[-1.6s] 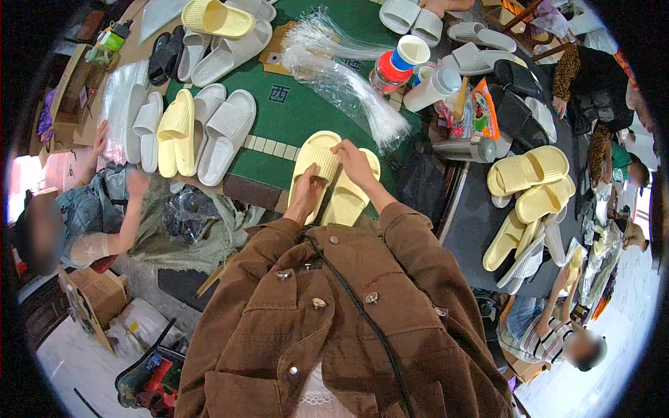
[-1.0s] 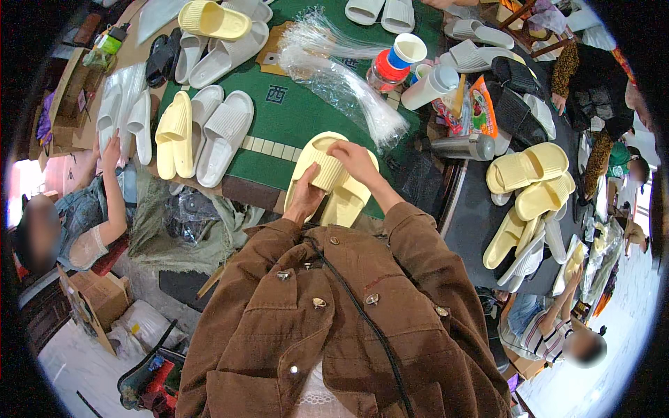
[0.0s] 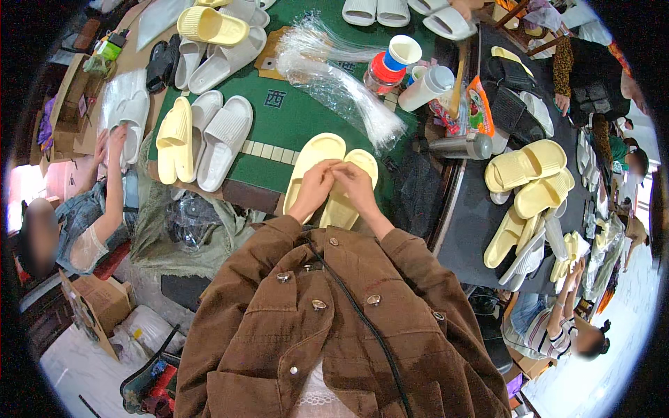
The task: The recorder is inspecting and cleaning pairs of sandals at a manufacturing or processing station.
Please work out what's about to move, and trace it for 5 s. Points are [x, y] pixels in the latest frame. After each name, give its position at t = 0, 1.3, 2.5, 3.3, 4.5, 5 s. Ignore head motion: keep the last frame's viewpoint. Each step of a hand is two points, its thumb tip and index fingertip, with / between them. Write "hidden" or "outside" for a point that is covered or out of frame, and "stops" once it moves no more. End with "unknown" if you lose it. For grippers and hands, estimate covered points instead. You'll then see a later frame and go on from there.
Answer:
yellow slide sandal: [313, 172] [313, 172] [304, 163] [222, 139] [221, 145] [221, 145]
yellow slide sandal: [349, 190] [349, 190] [342, 183] [249, 149] stops
yellow slide sandal: [528, 232] [528, 232] [528, 232] [512, 245] [327, 174] [326, 175]
yellow slide sandal: [504, 237] [504, 237] [504, 238] [471, 247] [377, 180] [373, 186]
left hand: [330, 171]/[333, 162] [340, 182]/[339, 178] [314, 189]/[320, 175] [240, 162]/[238, 153] [315, 178]/[295, 157] [310, 184]/[299, 155]
right hand: [337, 173]/[335, 169] [347, 180]/[347, 178] [507, 239]/[507, 236] [468, 247]/[464, 247] [373, 189]/[389, 169] [375, 189]/[398, 165]

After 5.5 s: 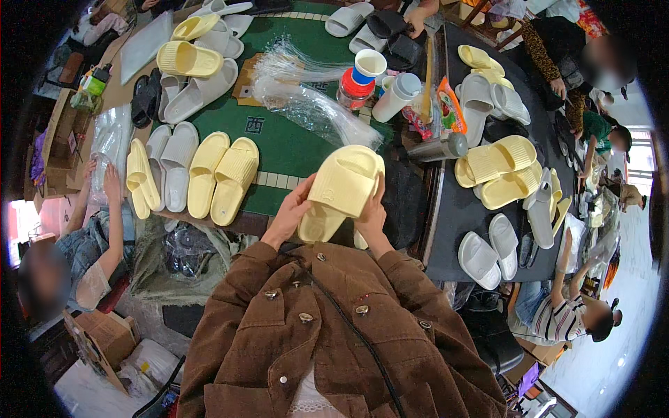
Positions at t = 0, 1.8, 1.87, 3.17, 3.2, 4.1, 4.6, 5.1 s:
yellow slide sandal: [339, 191] [311, 195] stops
yellow slide sandal: [363, 225] [343, 203] stops
left hand: [312, 200]/[314, 175] [296, 204]/[293, 184] [304, 201]/[301, 179] [295, 207]/[299, 201] [290, 208]/[294, 202] [319, 221]/[314, 207] [326, 232]/[316, 235] [328, 221]/[324, 197]
right hand: [353, 205]/[378, 173] [362, 171]/[353, 165] [360, 163]/[349, 157] [417, 182]/[409, 182] [416, 183]/[407, 183] [338, 220]/[339, 211] [333, 222]/[334, 205] [330, 217]/[334, 205]

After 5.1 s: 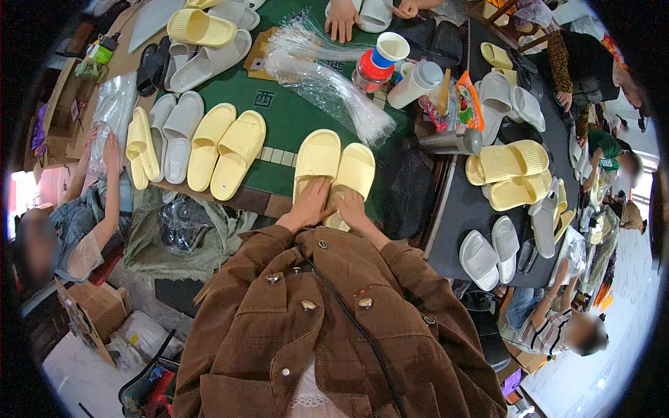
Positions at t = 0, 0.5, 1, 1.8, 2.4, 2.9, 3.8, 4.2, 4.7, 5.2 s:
left hand: [331, 203]/[329, 179] [325, 208]/[318, 210] [335, 210]/[326, 214] [335, 203]/[329, 178] [335, 191]/[327, 186] [332, 194]/[328, 190] [332, 195]/[334, 181] [330, 195]/[328, 191] [301, 201]/[303, 188] [335, 168]/[336, 165]
right hand: [333, 200]/[338, 188] [333, 197]/[338, 189] [333, 198]/[338, 191] [333, 194]/[339, 188] [354, 182]/[350, 177] [340, 158]/[346, 162] [339, 137]/[342, 133] [337, 137]/[337, 137] [348, 150]/[343, 156] [351, 157]/[345, 163]

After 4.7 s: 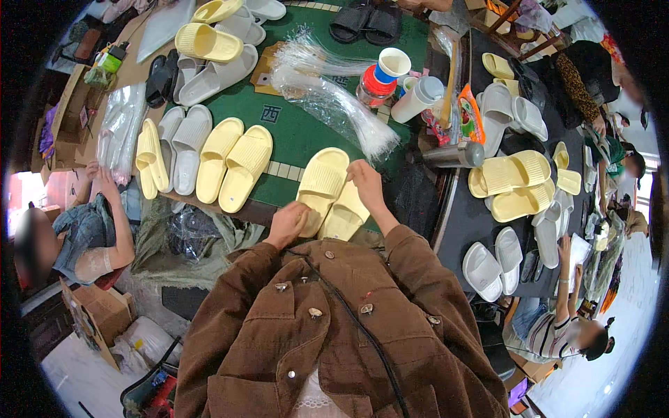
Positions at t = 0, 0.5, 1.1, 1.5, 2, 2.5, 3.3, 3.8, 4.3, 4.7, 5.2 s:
yellow slide sandal: [320, 189] [319, 189] [312, 188] [311, 187] [323, 179] [323, 179] [311, 183] [199, 156] [151, 155] [156, 163] [156, 163]
yellow slide sandal: [347, 208] [352, 206] [347, 200] [347, 199] [355, 199] [355, 199] [348, 194] [245, 159] [188, 149] stops
light gray slide sandal: [483, 272] [483, 272] [483, 272] [483, 272] [483, 272] [479, 274] [461, 255] [464, 258] [462, 257] [398, 216] [313, 180]
light gray slide sandal: [508, 259] [508, 259] [508, 259] [508, 259] [508, 259] [508, 260] [490, 262] [490, 265] [490, 264] [441, 208] [354, 189]
left hand: [308, 214]/[310, 201] [341, 182]/[343, 179] [338, 183]/[338, 179] [339, 189]/[340, 184] [341, 189]/[343, 182] [339, 202]/[342, 197] [339, 212]/[334, 200] [234, 161]/[232, 162] [188, 156]/[183, 150] [219, 177]/[214, 164] [299, 186]/[292, 164]
right hand: [355, 165]/[350, 170] [358, 172]/[352, 178] [355, 183]/[350, 175] [357, 186]/[358, 177] [357, 184]/[351, 177] [503, 283]/[509, 279] [477, 263]/[476, 270] [478, 264]/[477, 271] [476, 262]/[477, 268] [423, 224]/[430, 217] [338, 189]/[341, 189]

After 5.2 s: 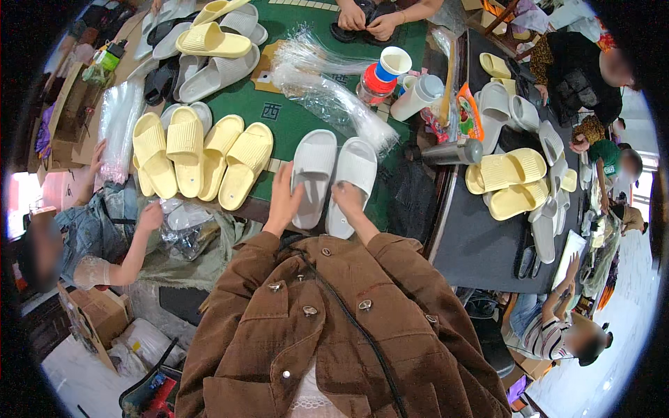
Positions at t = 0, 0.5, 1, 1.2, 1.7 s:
thin clear plastic tie: hidden hidden [371, 149] [358, 184] [392, 200]
left hand: [298, 185]/[290, 162] [310, 185]/[310, 159] [320, 179]/[323, 160] [348, 197]/[352, 182] [305, 211]/[306, 207]
right hand: [335, 187]/[338, 187] [375, 185]/[369, 184] [403, 142]/[396, 140] [371, 173]/[364, 172] [403, 195]/[400, 193]

